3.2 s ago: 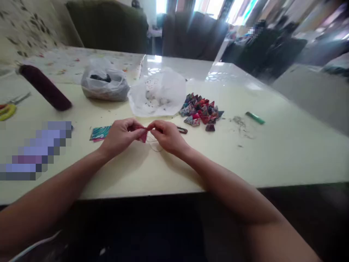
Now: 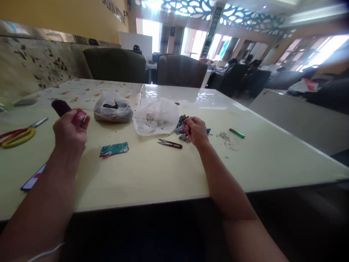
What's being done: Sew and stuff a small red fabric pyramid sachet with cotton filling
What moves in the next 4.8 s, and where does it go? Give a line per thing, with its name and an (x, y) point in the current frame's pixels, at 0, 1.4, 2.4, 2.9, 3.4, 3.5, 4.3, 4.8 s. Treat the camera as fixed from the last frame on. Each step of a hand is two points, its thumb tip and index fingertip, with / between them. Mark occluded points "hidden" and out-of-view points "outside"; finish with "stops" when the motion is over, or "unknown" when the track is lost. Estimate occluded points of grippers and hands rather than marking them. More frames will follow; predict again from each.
small red patterned fabric piece: (80, 117) (146, 156) (137, 143) (139, 144) (136, 144) (136, 144) (148, 152) (146, 149)
sewing needle with thread: (187, 122) hidden (174, 124) (168, 132) (201, 120) (205, 121) (150, 147) (155, 145)
left hand: (86, 109)/(79, 117) (150, 158)/(146, 159) (142, 138)/(140, 140) (144, 141)/(141, 143) (140, 141)/(138, 141) (140, 141)/(137, 142) (150, 146)/(148, 151) (149, 143)/(146, 148)
right hand: (185, 115)/(188, 122) (148, 155)/(141, 161) (175, 123)/(174, 123) (170, 128)/(180, 134) (216, 106)/(225, 120) (226, 103)/(230, 120) (150, 146)/(152, 149) (157, 142)/(159, 146)

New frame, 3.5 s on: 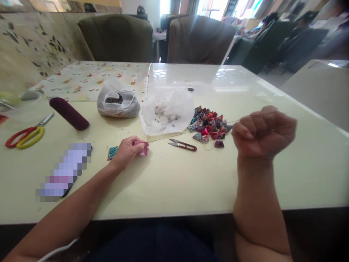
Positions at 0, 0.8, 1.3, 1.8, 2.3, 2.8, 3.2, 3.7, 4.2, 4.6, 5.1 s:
small red patterned fabric piece: (143, 148) (157, 160) (155, 156) (156, 157) (156, 157) (156, 157) (156, 157) (156, 158) (155, 160) (157, 163) (148, 151)
sewing needle with thread: (233, 126) (160, 154) (165, 152) (162, 152) (162, 152) (161, 153) (161, 154) (161, 153) (161, 154) (160, 156) (166, 143)
left hand: (147, 145)/(145, 145) (160, 153)/(158, 158) (158, 150)/(155, 154) (158, 152)/(156, 155) (158, 151)/(156, 155) (157, 153)/(156, 155) (159, 153)/(156, 155) (159, 152)/(156, 154) (159, 154)/(153, 158) (162, 156)/(158, 160) (150, 146)/(149, 148)
right hand: (277, 106)/(275, 128) (160, 153)/(162, 156) (167, 148)/(170, 153) (163, 152)/(163, 156) (164, 152)/(163, 156) (164, 156)/(158, 153) (164, 155)/(159, 157) (163, 154)/(160, 156) (163, 155)/(161, 157) (160, 157)/(162, 158) (169, 143)/(170, 144)

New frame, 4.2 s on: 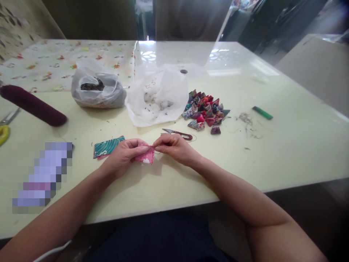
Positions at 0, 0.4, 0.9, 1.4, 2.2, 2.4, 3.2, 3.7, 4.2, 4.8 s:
small red patterned fabric piece: (147, 155) (149, 157) (137, 146) (71, 118) (141, 150) (144, 151) (127, 138) (127, 138) (137, 144) (133, 143)
sewing needle with thread: (153, 147) (152, 150) (158, 135) (180, 118) (145, 149) (147, 151) (245, 95) (197, 106) (161, 136) (267, 89)
left hand: (150, 147)/(144, 152) (153, 150)/(150, 154) (139, 140)/(138, 142) (71, 114)/(63, 108) (149, 152)/(147, 152) (152, 153)/(148, 154) (129, 132)/(127, 134) (131, 133)/(129, 135) (143, 141)/(141, 141) (136, 135)/(132, 138)
right hand: (155, 149)/(153, 151) (152, 151)/(154, 152) (161, 134)/(162, 135) (179, 117)/(182, 121) (149, 152)/(144, 152) (151, 152)/(147, 155) (257, 81)/(251, 86) (187, 110)/(186, 109) (161, 137)/(164, 140) (263, 91)/(251, 107)

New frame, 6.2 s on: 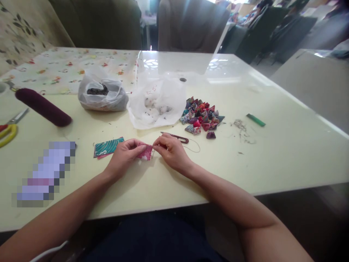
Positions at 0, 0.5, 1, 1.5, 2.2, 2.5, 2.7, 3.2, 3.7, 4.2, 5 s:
small red patterned fabric piece: (146, 152) (146, 152) (148, 152) (147, 152) (146, 154) (147, 156) (147, 157) (145, 156) (139, 149) (129, 141) (139, 146)
sewing needle with thread: (153, 146) (153, 146) (153, 147) (152, 147) (152, 147) (152, 147) (151, 149) (146, 151) (145, 153) (151, 147) (157, 140)
left hand: (148, 146)/(146, 149) (149, 146)/(147, 150) (148, 147)/(146, 149) (149, 147)/(146, 149) (148, 147)/(147, 150) (149, 148)/(148, 151) (151, 150)/(147, 153) (150, 154)/(147, 156) (141, 146)/(140, 147) (130, 134)/(126, 137) (140, 142)/(138, 143)
right hand: (154, 146)/(155, 151) (154, 147)/(154, 152) (153, 148)/(150, 151) (154, 148)/(151, 151) (153, 148)/(150, 149) (152, 149)/(151, 150) (151, 150)/(151, 152) (150, 151)/(149, 153) (162, 142)/(160, 148) (308, 98)/(304, 104) (156, 141)/(161, 145)

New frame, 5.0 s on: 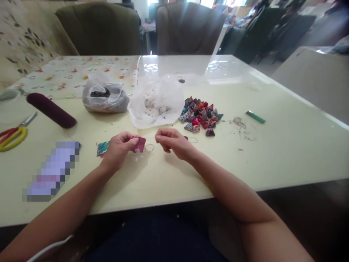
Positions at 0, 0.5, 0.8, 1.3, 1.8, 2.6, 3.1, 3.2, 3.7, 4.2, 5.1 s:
small red patterned fabric piece: (139, 144) (134, 142) (133, 141) (147, 150) (147, 147) (148, 149) (148, 149) (148, 149) (149, 150) (148, 151) (149, 153)
sewing needle with thread: (156, 137) (245, 94) (272, 93) (151, 145) (153, 141) (152, 142) (152, 142) (152, 142) (152, 143) (151, 144) (150, 146)
left hand: (140, 139)/(138, 141) (135, 136)/(132, 139) (134, 135)/(130, 138) (149, 144)/(147, 147) (146, 142)/(144, 143) (148, 143)/(147, 144) (148, 143)/(147, 145) (148, 143)/(147, 144) (149, 144)/(146, 146) (149, 144)/(148, 145) (152, 147)/(149, 151)
right hand: (155, 138)/(160, 142) (233, 95)/(234, 107) (256, 98)/(253, 110) (149, 146)/(152, 150) (156, 140)/(158, 145) (153, 143)/(153, 147) stops

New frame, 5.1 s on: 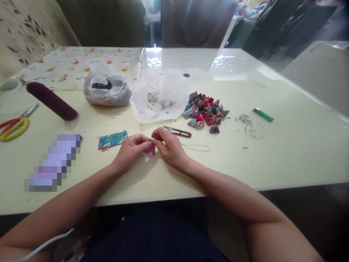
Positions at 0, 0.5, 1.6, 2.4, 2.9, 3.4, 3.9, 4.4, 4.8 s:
small red patterned fabric piece: (151, 148) (151, 150) (135, 135) (133, 130) (152, 145) (139, 139) stops
sewing needle with thread: (152, 140) hidden hidden hidden (156, 137) (151, 127) (147, 135) stops
left hand: (155, 142)/(152, 145) (153, 145)/(149, 149) (135, 130)/(132, 131) (130, 126)/(128, 125) (151, 140)/(149, 137) (138, 131)/(136, 132) (142, 136)/(140, 136) stops
right hand: (155, 140)/(154, 140) (151, 141)/(149, 146) unknown

